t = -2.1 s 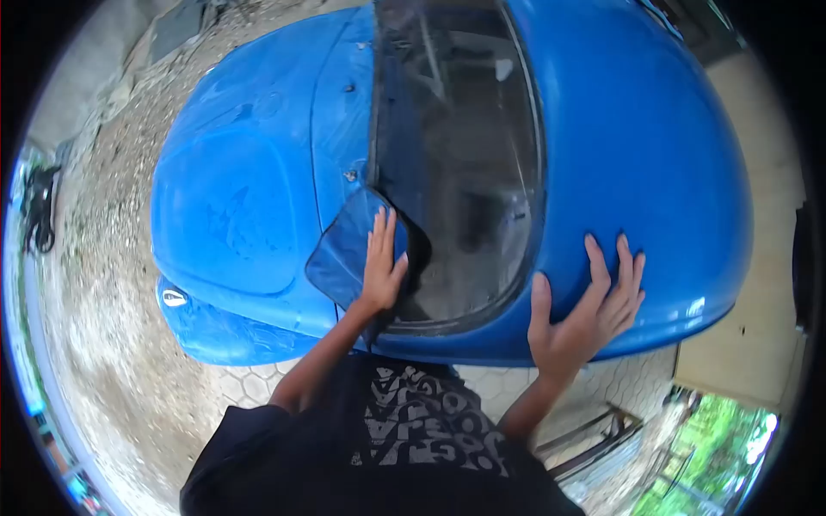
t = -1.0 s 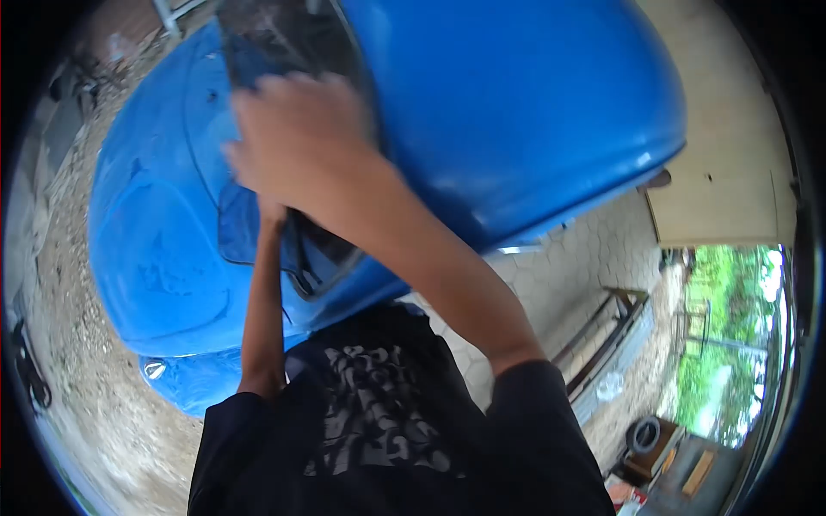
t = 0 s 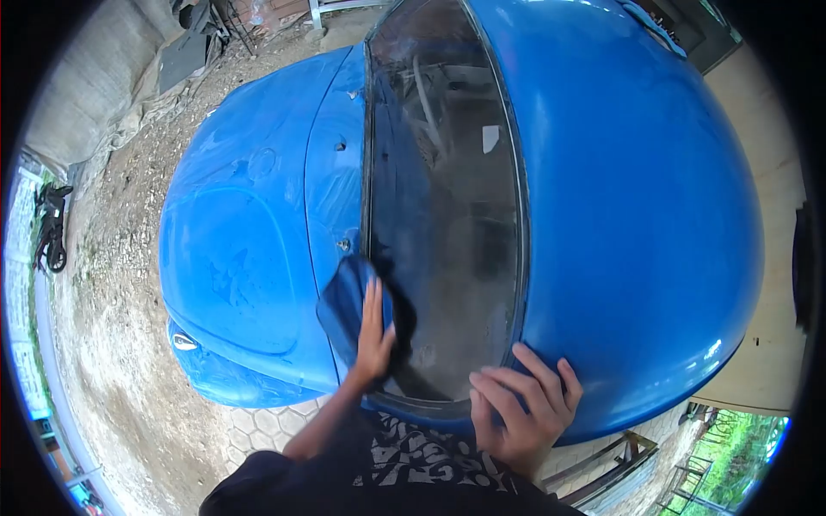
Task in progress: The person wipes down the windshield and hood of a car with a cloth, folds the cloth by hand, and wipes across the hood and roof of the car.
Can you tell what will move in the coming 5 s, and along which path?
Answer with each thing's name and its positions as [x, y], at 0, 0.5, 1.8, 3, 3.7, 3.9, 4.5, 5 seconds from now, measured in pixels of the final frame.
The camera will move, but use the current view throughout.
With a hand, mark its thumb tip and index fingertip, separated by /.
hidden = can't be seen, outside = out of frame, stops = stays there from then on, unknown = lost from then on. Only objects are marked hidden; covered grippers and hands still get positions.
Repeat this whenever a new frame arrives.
blue cloth with dark trim: [355, 310] [350, 282] [377, 351] [331, 331] [325, 342] [323, 345] [337, 367] [328, 367]
left hand: [396, 323]/[378, 283] [400, 286]/[381, 245] [425, 401]/[428, 349] [368, 361]/[358, 315] unknown
right hand: [478, 389]/[476, 379] [487, 386]/[483, 380] [572, 436]/[602, 406] [567, 440]/[596, 414] [563, 439]/[584, 415] [562, 443]/[575, 419] [559, 455]/[557, 436] [570, 449]/[571, 433]

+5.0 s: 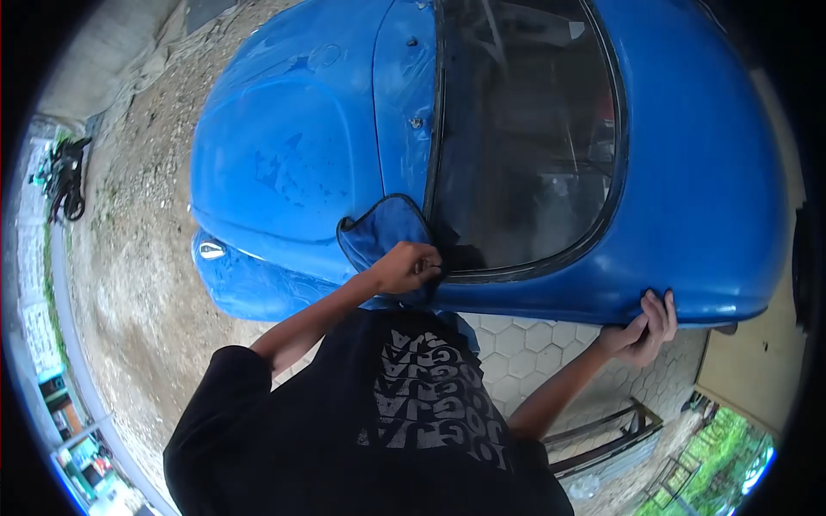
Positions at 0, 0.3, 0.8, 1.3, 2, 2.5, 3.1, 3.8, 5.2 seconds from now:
blue cloth with dark trim: [385, 239] [378, 235] [382, 233] [369, 220] [373, 184] [348, 147] [337, 99] [328, 109] [379, 132]
left hand: [435, 272]/[435, 265] [426, 255]/[426, 250] [387, 207]/[392, 190] [338, 158]/[333, 139] [323, 140]/[327, 125] [301, 140]/[297, 126] [296, 139]/[292, 129] [300, 144]/[295, 134] [308, 137]/[310, 130]
right hand: [649, 312]/[648, 296] [616, 302]/[636, 292] [405, 234]/[422, 216] [371, 195]/[388, 171] [370, 184]/[386, 155] [345, 140]/[350, 117] [320, 102]/[321, 85] [321, 111]/[321, 93] [396, 173]/[403, 145]

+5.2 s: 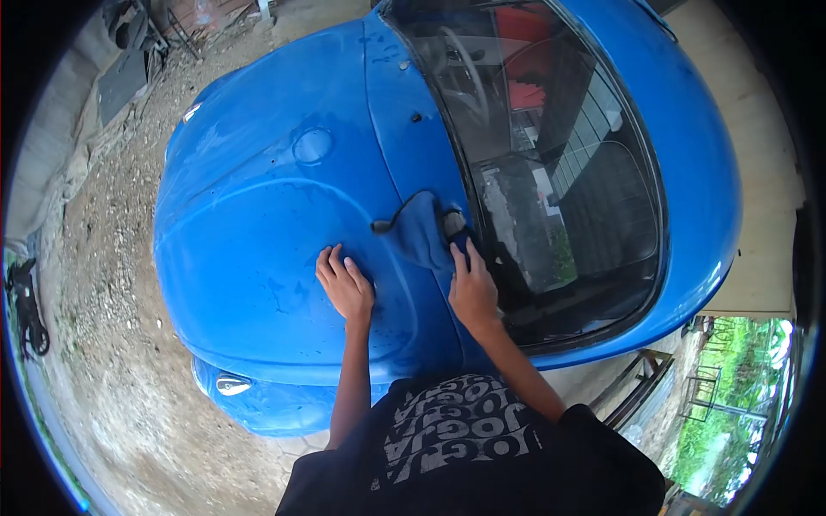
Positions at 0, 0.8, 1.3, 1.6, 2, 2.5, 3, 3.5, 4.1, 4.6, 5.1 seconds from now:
blue cloth with dark trim: [423, 235] [458, 328] [449, 342] [435, 339] [461, 354] [442, 319] [419, 277] [412, 228] [408, 273] [420, 289] [394, 234]
left hand: [347, 259]/[338, 246] [354, 262]/[347, 252] [353, 257]/[347, 248] [354, 259]/[347, 250] [355, 261]/[348, 251] [356, 261]/[350, 251] [349, 259]/[345, 251] [350, 260]/[346, 253] [348, 261]/[344, 252] [352, 260]/[346, 253] [339, 300]/[336, 289]
right hand: [456, 275]/[457, 246] [452, 296]/[465, 268] [451, 305]/[462, 279] [434, 313]/[437, 287] [466, 347]/[488, 316] [419, 289]/[429, 252] [386, 232]/[426, 202] [403, 176]/[452, 167] [388, 265]/[414, 226] [409, 270]/[427, 229] [395, 183]/[447, 177]

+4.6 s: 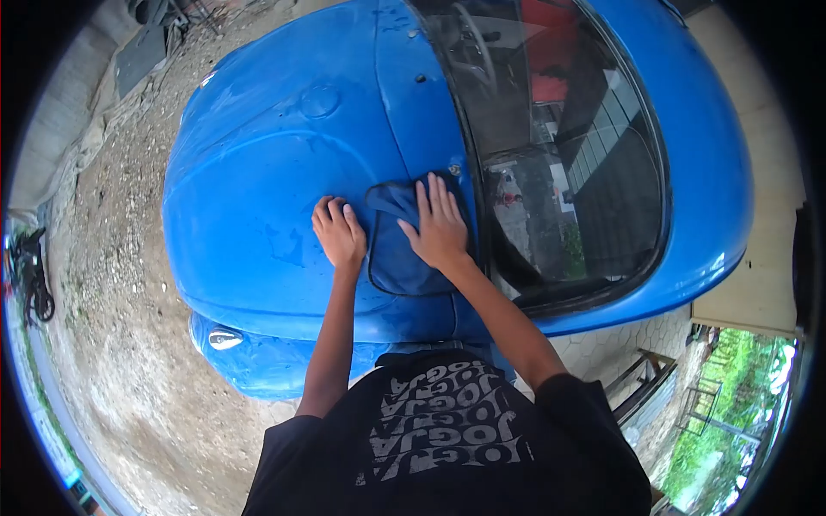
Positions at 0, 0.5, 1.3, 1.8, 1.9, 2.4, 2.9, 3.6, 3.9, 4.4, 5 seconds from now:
blue cloth with dark trim: [413, 240] [391, 186] [424, 298] [489, 325] [514, 322] [625, 293] [657, 280] [549, 318] [538, 331] [447, 394] [452, 342]
left hand: [347, 206]/[342, 201] [331, 246]/[329, 236] [331, 263]/[327, 246] [464, 335]/[470, 315] [485, 342]/[494, 318] [598, 318]/[615, 298] [655, 313]/[670, 305] [555, 340]/[551, 338] [524, 348]/[527, 339] [435, 401]/[435, 382] [425, 347]/[428, 337]
right hand: [403, 220]/[423, 180] [395, 136]/[446, 134] [426, 307]/[450, 270] [495, 337]/[524, 312] [525, 333]/[549, 313] [632, 310]/[660, 296] [684, 296]/[689, 289] [578, 321]/[584, 326] [565, 326]/[576, 325] [481, 386]/[489, 384] [458, 336]/[479, 331]

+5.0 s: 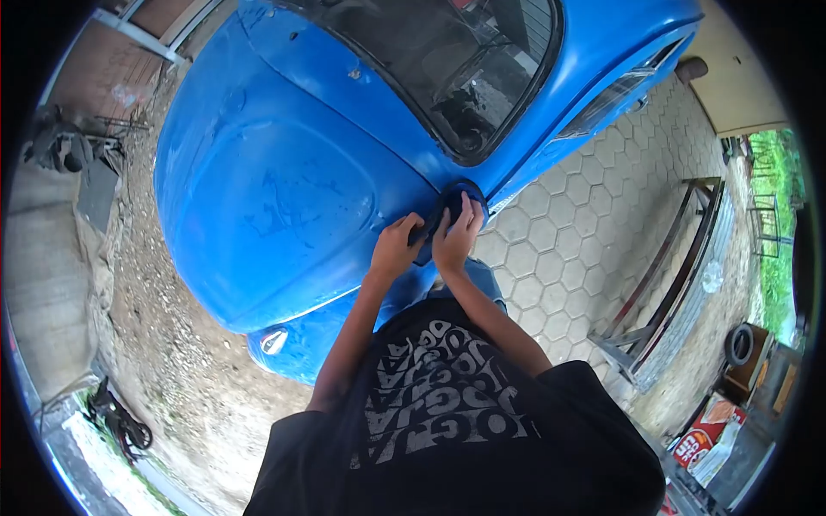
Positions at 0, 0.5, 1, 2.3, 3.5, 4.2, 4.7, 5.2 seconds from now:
blue cloth with dark trim: [445, 217] [431, 239] [420, 237] [428, 226] [543, 121] [402, 299] [379, 353] [432, 410]
left hand: [423, 236]/[418, 223] [412, 247]/[408, 236] [397, 238]/[391, 227] [418, 206]/[419, 198] [473, 128]/[467, 113] [397, 285]/[402, 276] [356, 357]/[358, 349] [405, 440]/[402, 434]
right hand: [449, 208]/[465, 191] [445, 237]/[451, 210] [438, 244]/[445, 211] [458, 194]/[471, 204] [541, 65]/[592, 50] [407, 280]/[392, 272] [406, 347]/[400, 333] [452, 374]/[446, 367]

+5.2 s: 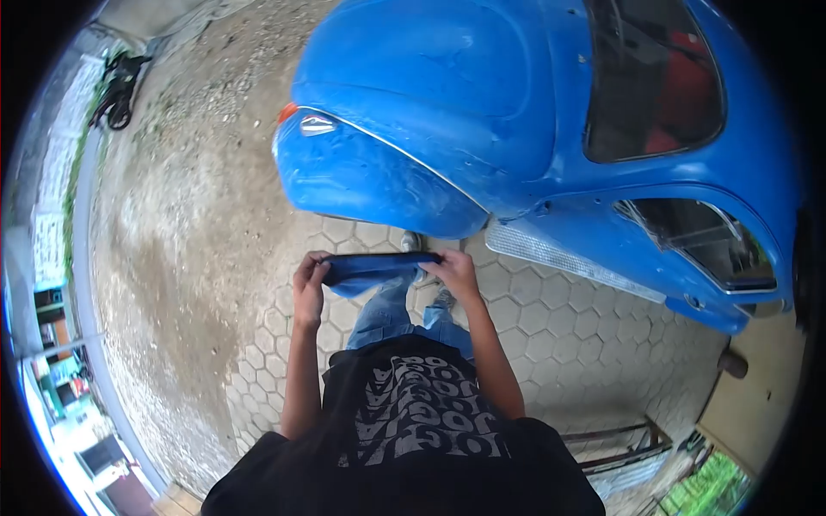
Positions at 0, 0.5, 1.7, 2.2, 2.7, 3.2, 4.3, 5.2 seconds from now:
blue cloth with dark trim: [374, 271] [345, 288] [201, 245] [168, 190] [144, 138] [148, 102] outside outside
left hand: [326, 263]/[331, 256] [301, 303]/[303, 295] [196, 248]/[201, 250] [165, 193]/[168, 191] [142, 137]/[145, 136] [146, 101]/[147, 100] outside outside
right hand: [421, 267]/[423, 259] [385, 275]/[384, 266] [198, 231]/[199, 226] [166, 180]/[174, 177] [145, 136]/[149, 132] [151, 98]/[151, 95] outside outside

